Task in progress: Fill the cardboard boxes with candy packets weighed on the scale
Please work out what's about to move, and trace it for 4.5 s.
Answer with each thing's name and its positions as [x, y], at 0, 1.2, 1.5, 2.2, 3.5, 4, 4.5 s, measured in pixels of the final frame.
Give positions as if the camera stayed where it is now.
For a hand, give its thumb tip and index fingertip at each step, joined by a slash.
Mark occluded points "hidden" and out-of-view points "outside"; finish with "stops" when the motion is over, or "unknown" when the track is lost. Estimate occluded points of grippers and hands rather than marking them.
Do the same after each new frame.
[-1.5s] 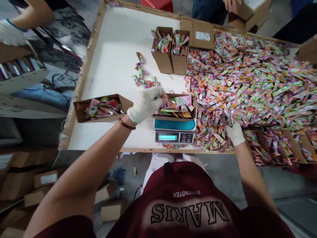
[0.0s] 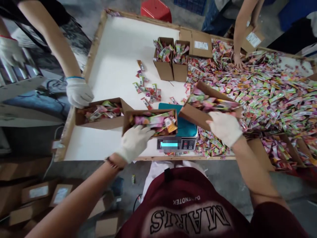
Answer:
open cardboard box of candy: [150, 123] [108, 97] [104, 99] stops
open cardboard box of candy: [211, 108] [181, 117] stops
handful of candy packets: hidden hidden [219, 121] [189, 113] hidden hidden hidden
handful of candy packets: hidden hidden hidden hidden [184, 115] [200, 100] hidden
left hand: [146, 137]/[154, 135] [120, 105]/[116, 97] [154, 101]/[150, 92] [150, 112]/[154, 103] [171, 127]/[172, 125] [158, 127]/[159, 126] [167, 120]/[168, 120]
right hand: [208, 121]/[210, 119] [203, 137]/[206, 134] [212, 121]/[210, 114] [199, 110]/[188, 107] [192, 117]/[183, 113] [207, 108]/[204, 103] unknown

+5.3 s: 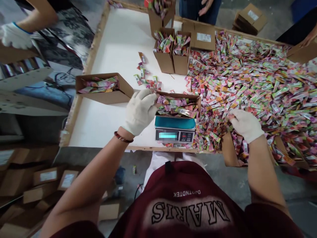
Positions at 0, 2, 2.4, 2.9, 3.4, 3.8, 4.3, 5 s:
open cardboard box of candy: [177, 106] [103, 101] [99, 96] stops
open cardboard box of candy: [236, 149] [176, 92] [175, 105] [179, 102] [176, 99] stops
handful of candy packets: hidden hidden hidden hidden hidden hidden [178, 106] [253, 94]
left hand: [158, 104]/[159, 101] [118, 110]/[108, 115] [141, 97]/[145, 92] [170, 94]/[173, 89] [133, 95]/[135, 89] [147, 89]/[150, 82] [172, 113]/[171, 98] [153, 85]/[153, 78]
right hand: [230, 117]/[228, 116] [185, 115]/[181, 106] [183, 123]/[181, 125] [181, 120]/[178, 118] [207, 139]/[213, 132] [221, 131]/[221, 129] [177, 110]/[177, 104] [238, 98]/[237, 99]

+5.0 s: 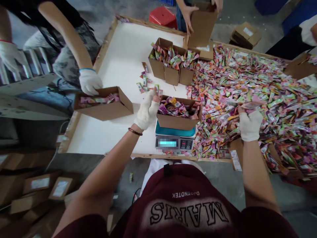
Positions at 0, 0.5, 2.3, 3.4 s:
open cardboard box of candy: [179, 112] [179, 112] [101, 97] [113, 95]
open cardboard box of candy: [188, 67] [188, 67] [180, 88] [180, 113]
handful of candy packets: [249, 106] [236, 111] hidden hidden
left hand: [157, 98]/[156, 90] [151, 98]/[156, 93] [107, 109]/[112, 112] [146, 134]/[146, 128]
right hand: [236, 109]/[235, 110] [235, 116]/[233, 109] [194, 85]/[189, 81] [206, 125]/[205, 118]

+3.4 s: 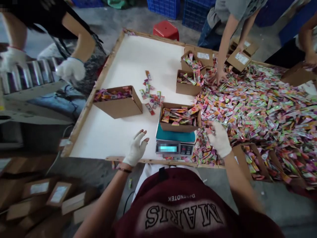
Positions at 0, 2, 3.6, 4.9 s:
open cardboard box of candy: [180, 117] [180, 117] [106, 100] [103, 108]
open cardboard box of candy: [189, 83] [189, 83] [178, 78] [173, 121]
left hand: [147, 139]/[147, 133] [156, 121]/[159, 118] [113, 110]/[113, 111] [164, 114]/[167, 108]
right hand: [206, 131]/[204, 124] [205, 151]/[205, 146] [191, 94]/[191, 94] [183, 124]/[190, 117]

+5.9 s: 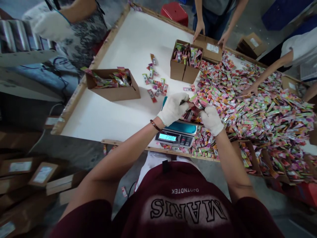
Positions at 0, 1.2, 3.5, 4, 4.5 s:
open cardboard box of candy: [187, 112] [186, 112] [116, 82] stops
open cardboard box of candy: [179, 60] [179, 60] [176, 111] [189, 106] [189, 106]
left hand: [191, 103]/[187, 107] [182, 123]/[184, 118] [154, 102]/[158, 93] [192, 116]/[193, 104] [188, 110]/[188, 92]
right hand: [200, 110]/[194, 104] [217, 115]/[221, 109] [185, 116]/[185, 107] [203, 135]/[205, 132] [230, 124]/[226, 122]

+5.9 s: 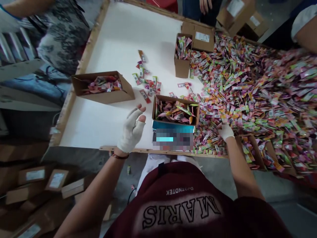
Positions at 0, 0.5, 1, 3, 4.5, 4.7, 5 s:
open cardboard box of candy: [176, 111] [176, 111] [176, 111] [176, 111] [164, 110] [134, 102] [91, 90]
open cardboard box of candy: [183, 56] [183, 56] [183, 56] [183, 56] [183, 56] [183, 56] [176, 54]
left hand: [144, 117]/[147, 110] [157, 112]/[157, 100] [144, 123]/[145, 115] [149, 123]/[152, 117] [159, 121]/[165, 121] unknown
right hand: [214, 124]/[215, 122] [201, 107]/[202, 102] [203, 133]/[203, 132] [214, 121]/[209, 118] [202, 116]/[202, 118] [189, 85]/[189, 86] [162, 52]/[166, 49]

